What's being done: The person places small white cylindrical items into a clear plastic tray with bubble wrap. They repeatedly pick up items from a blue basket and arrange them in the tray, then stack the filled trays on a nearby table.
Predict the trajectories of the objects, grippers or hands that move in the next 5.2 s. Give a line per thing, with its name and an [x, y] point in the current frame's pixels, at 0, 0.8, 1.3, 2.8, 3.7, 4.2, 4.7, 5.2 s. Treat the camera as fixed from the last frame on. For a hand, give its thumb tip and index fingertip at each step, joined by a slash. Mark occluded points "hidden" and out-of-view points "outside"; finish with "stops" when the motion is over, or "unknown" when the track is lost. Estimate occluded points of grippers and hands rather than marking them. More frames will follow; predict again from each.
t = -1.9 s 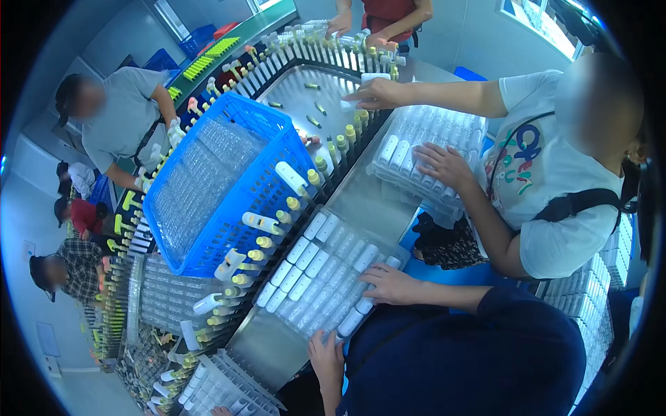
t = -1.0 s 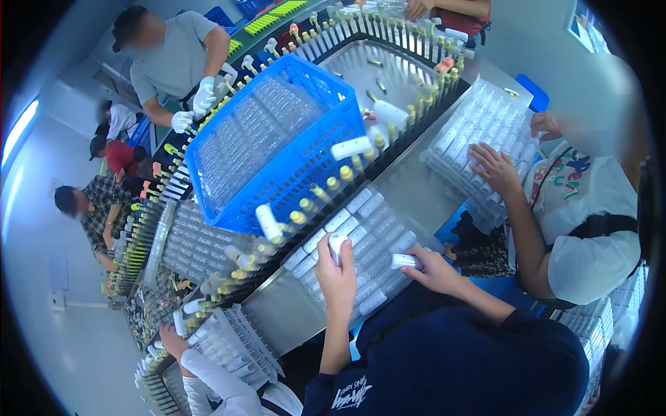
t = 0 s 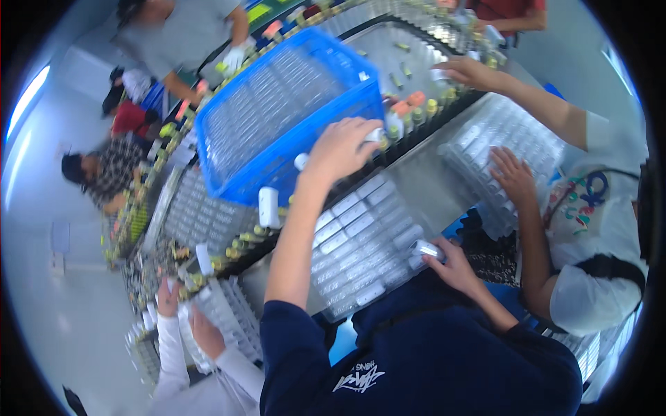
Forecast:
white plastic shell: [373, 135] [275, 193] [233, 232] [233, 232] [233, 232] [233, 232] hidden hidden
white plastic shell: [427, 250] [402, 238] [303, 207] [301, 170] stops
white plastic shell: [369, 293] [369, 293] [369, 293] [359, 168] [264, 203] stops
white plastic shell: hidden hidden hidden [398, 237] [434, 122] [345, 136] [299, 180] [257, 217]
left hand: [375, 146]/[378, 126] [311, 182]/[300, 180] [343, 270]/[331, 260] [348, 180]/[357, 157] [350, 250]/[336, 232] [328, 240]/[321, 229] [330, 231]/[325, 220] [324, 181]/[307, 171]
right hand: [424, 258]/[429, 246] [400, 245]/[403, 235] [301, 218]/[298, 195] [403, 241]/[398, 231] [435, 134]/[436, 114] [348, 138]/[339, 125] [310, 199]/[295, 177] [354, 230]/[349, 224]

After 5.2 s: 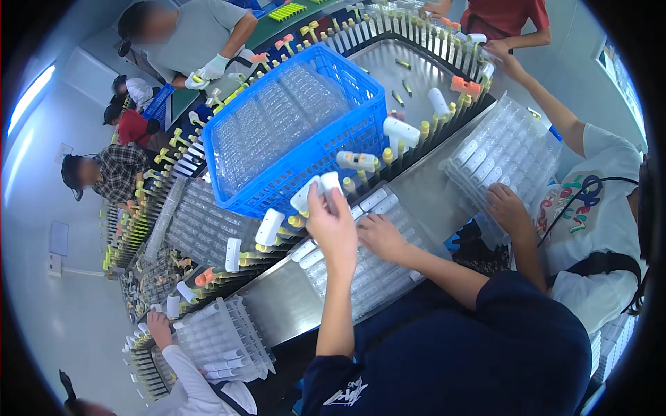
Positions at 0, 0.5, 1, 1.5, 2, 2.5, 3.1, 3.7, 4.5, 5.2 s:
white plastic shell: [331, 185] [308, 181] [258, 233] [258, 233] [258, 233] [258, 233] hidden hidden hidden hidden
white plastic shell: hidden hidden [392, 221] [355, 153] [294, 200] [254, 245] [248, 244] [248, 244] hidden hidden
white plastic shell: hidden hidden hidden hidden hidden hidden [349, 239] [401, 119] [364, 160] [364, 160]
left hand: [334, 191]/[317, 182] [316, 188]/[297, 176] [315, 265]/[298, 254] [331, 272]/[323, 262] [330, 267]/[321, 257] [262, 247]/[256, 245] [306, 271]/[300, 266] [332, 257]/[326, 248] [352, 251]/[343, 240] [348, 250]/[338, 242]
right hand: [361, 241]/[356, 235] [354, 244]/[351, 232] [385, 222]/[382, 220] [346, 166]/[351, 147] [302, 214]/[290, 192] [262, 249]/[250, 241] [343, 250]/[343, 227] [399, 126]/[406, 109] [386, 213]/[381, 204] [434, 164]/[435, 158]

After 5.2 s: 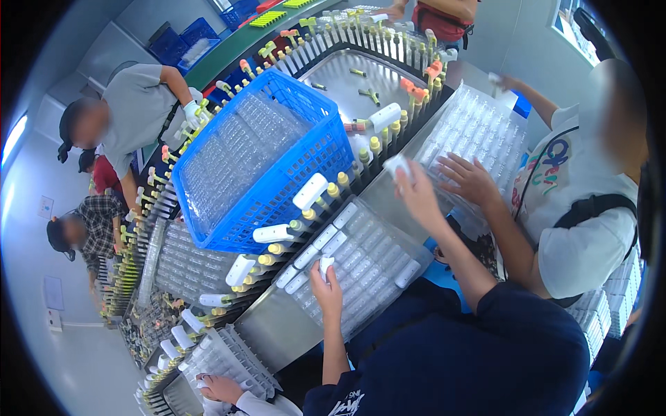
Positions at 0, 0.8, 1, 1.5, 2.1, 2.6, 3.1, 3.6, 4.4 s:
white plastic shell: [327, 267] [328, 261] [323, 269] [330, 263] [312, 212] [284, 205] [249, 265] [249, 265] hidden
white plastic shell: [396, 166] [343, 182] [329, 186] [295, 197] [295, 197] [295, 197] [295, 197] hidden hidden
white plastic shell: [407, 274] [407, 274] [407, 274] [407, 274] [400, 279] [395, 273] [344, 193] [304, 221] [256, 254]
left hand: [330, 267]/[319, 261] [332, 264]/[320, 257] [331, 265]/[319, 258] [334, 267]/[320, 258] [312, 217]/[296, 205] [292, 207]/[276, 209] [290, 271]/[270, 267] [307, 287]/[295, 279] [306, 285]/[290, 275]
right hand: [397, 170]/[397, 163] [357, 149]/[355, 134] [347, 189]/[341, 175] [401, 280]/[396, 275] [407, 284]/[398, 276] [399, 278]/[396, 265] [348, 202]/[345, 186] [289, 244]/[267, 240] [334, 254]/[327, 246]

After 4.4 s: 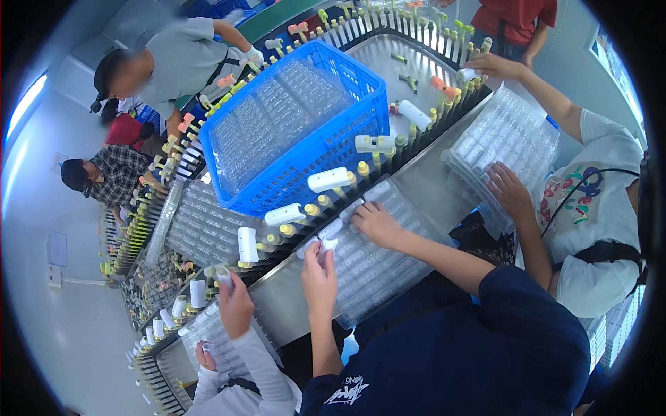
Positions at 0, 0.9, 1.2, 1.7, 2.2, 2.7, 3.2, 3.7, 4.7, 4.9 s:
white plastic shell: [327, 248] [286, 197] [260, 226] [223, 266] [223, 266] hidden hidden hidden hidden hidden
white plastic shell: hidden [401, 200] [409, 186] [389, 126] [338, 168] [338, 168] [338, 168] [338, 168] hidden hidden
white plastic shell: hidden hidden hidden hidden hidden [327, 239] [389, 138] [347, 163] [234, 284] [234, 284]
white plastic shell: hidden hidden hidden hidden hidden hidden [417, 204] [440, 169] [223, 295] [223, 295]
left hand: [330, 252]/[315, 240] [282, 199]/[271, 197] [279, 228]/[251, 218] [340, 272]/[331, 262] [318, 247]/[311, 237] [323, 248]/[313, 238] [361, 152]/[349, 138] [344, 176]/[323, 160] [332, 234]/[328, 224] [333, 240]/[324, 230]
right hand: [360, 229]/[353, 219] [403, 207]/[403, 195] [413, 183]/[413, 170] [402, 136]/[385, 125] [354, 218]/[337, 203] [370, 204]/[365, 195] [399, 218]/[400, 202] [422, 183]/[423, 177] [334, 235]/[319, 222] [357, 231]/[348, 220]

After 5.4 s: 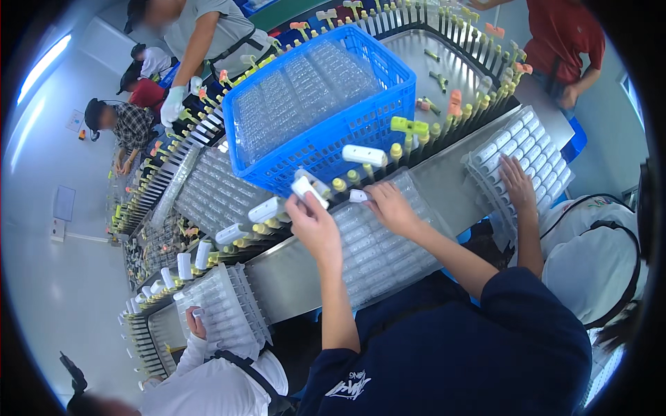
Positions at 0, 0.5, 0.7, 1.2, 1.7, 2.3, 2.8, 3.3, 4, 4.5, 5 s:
clear plastic tray: [380, 241] [380, 241] [380, 241] [380, 241] [380, 241] [385, 259] [496, 326] outside hidden hidden hidden
white plastic shell: [308, 192] [267, 207] [248, 226] [248, 226] [248, 226] hidden hidden hidden hidden hidden hidden
white plastic shell: [359, 196] [407, 164] [414, 134] [341, 149] [281, 192] [236, 235] hidden hidden hidden hidden hidden
white plastic shell: hidden hidden hidden hidden hidden hidden hidden hidden hidden [334, 264] [267, 206]
left hand: [306, 194]/[299, 192] [277, 209]/[256, 202] [286, 240]/[266, 233] [321, 265]/[304, 260] [320, 266]/[315, 261] [303, 279]/[306, 276] [371, 271]/[376, 270] [430, 259]/[432, 263] [378, 280]/[378, 265] [370, 253]/[364, 240] [304, 181]/[299, 179]
right hand: [369, 202]/[367, 189] [411, 169]/[412, 154] [412, 140]/[418, 126] [342, 161]/[351, 146] [293, 220]/[279, 195] [457, 235]/[454, 229] [512, 412]/[545, 383] unknown

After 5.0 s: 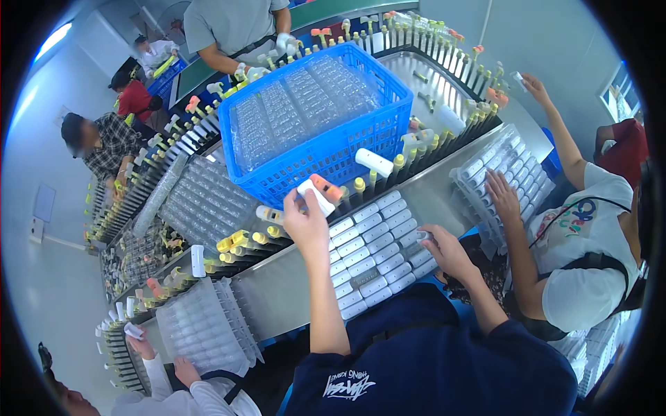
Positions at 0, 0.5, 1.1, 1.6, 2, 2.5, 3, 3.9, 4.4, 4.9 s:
white plastic shell: [315, 198] [294, 187] [200, 259] [200, 259] [200, 259] hidden hidden hidden hidden hidden
white plastic shell: [421, 236] [422, 217] [405, 137] [352, 168] [352, 168] [352, 168] [352, 168] [352, 168] hidden hidden
white plastic shell: hidden hidden hidden hidden hidden [345, 214] [357, 171] [256, 226] stops
white plastic shell: hidden hidden hidden hidden hidden [419, 219] [436, 213] [298, 198] [253, 225] [253, 225]
white plastic shell: hidden hidden hidden hidden hidden hidden hidden hidden [350, 236] [326, 170]
left hand: [306, 190]/[299, 188] [284, 213]/[259, 204] [339, 277]/[334, 271] [341, 277]/[335, 267] [342, 272]/[339, 262] [343, 218]/[330, 195] [358, 182]/[363, 162] [339, 266]/[335, 255] [350, 241]/[341, 230] [331, 166]/[323, 170]
right hand: [423, 243]/[421, 230] [421, 221]/[417, 212] [403, 145]/[399, 133] [365, 208]/[352, 190] [412, 245]/[406, 238] [420, 228]/[419, 217] [437, 218]/[434, 206] [318, 222]/[306, 197] [383, 256]/[375, 246] [388, 238]/[383, 228]

